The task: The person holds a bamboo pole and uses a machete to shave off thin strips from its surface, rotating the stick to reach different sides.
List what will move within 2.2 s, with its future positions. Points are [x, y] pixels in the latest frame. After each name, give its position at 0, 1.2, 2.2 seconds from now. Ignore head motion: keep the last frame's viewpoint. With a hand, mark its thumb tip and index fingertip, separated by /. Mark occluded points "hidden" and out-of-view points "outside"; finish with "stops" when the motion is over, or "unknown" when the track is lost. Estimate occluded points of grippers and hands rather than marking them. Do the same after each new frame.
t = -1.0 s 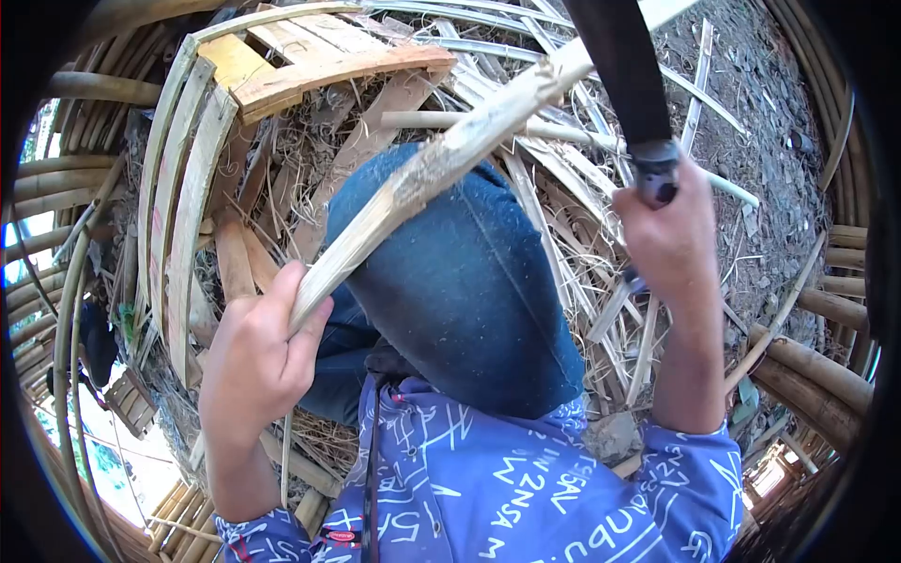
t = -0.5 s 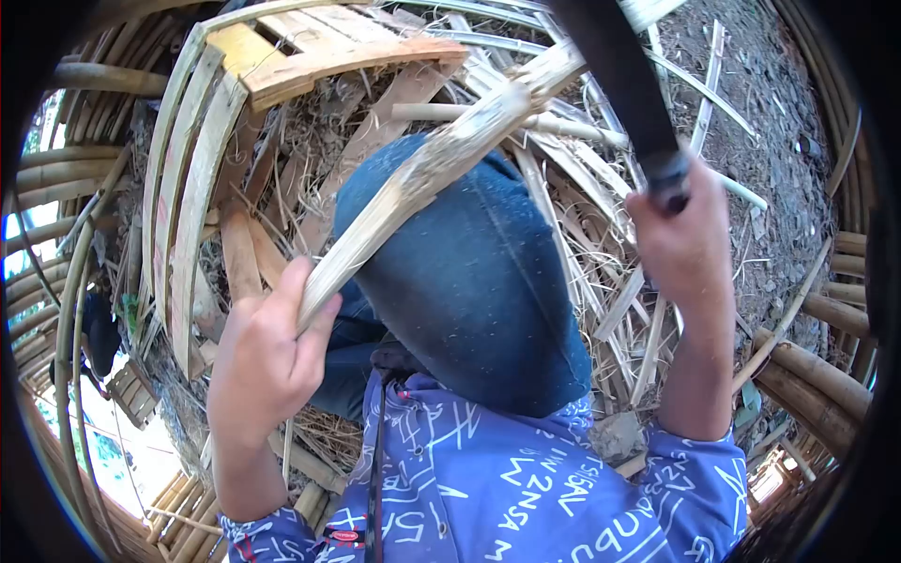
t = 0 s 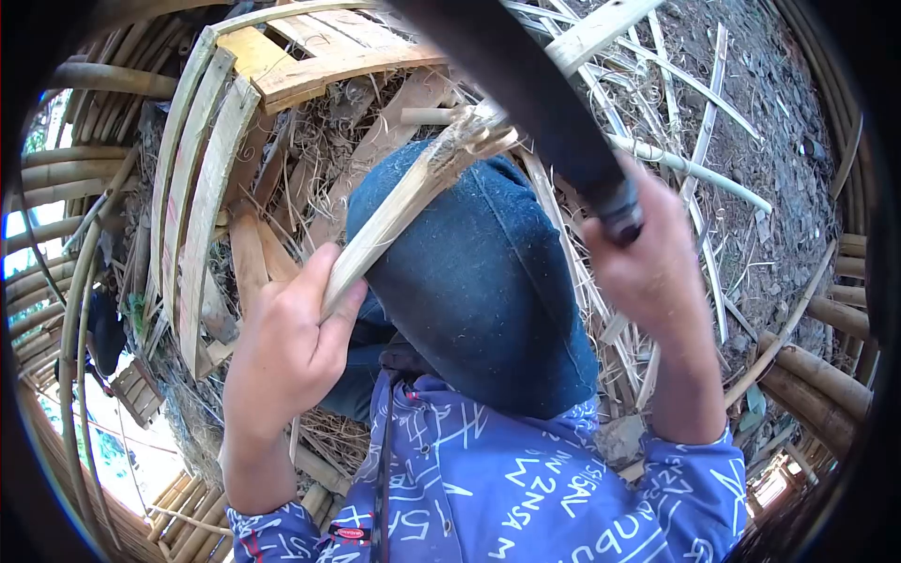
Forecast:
pale split bamboo stick: [458, 145] [446, 152] [438, 147]
dark-bladed machete: [542, 101] [481, 88] [477, 84]
left hand: [355, 286]/[340, 258] [356, 273]/[347, 268] [362, 269]/[349, 270]
right hand: [604, 222]/[590, 167] [600, 218]/[570, 154] [564, 217]/[547, 167]

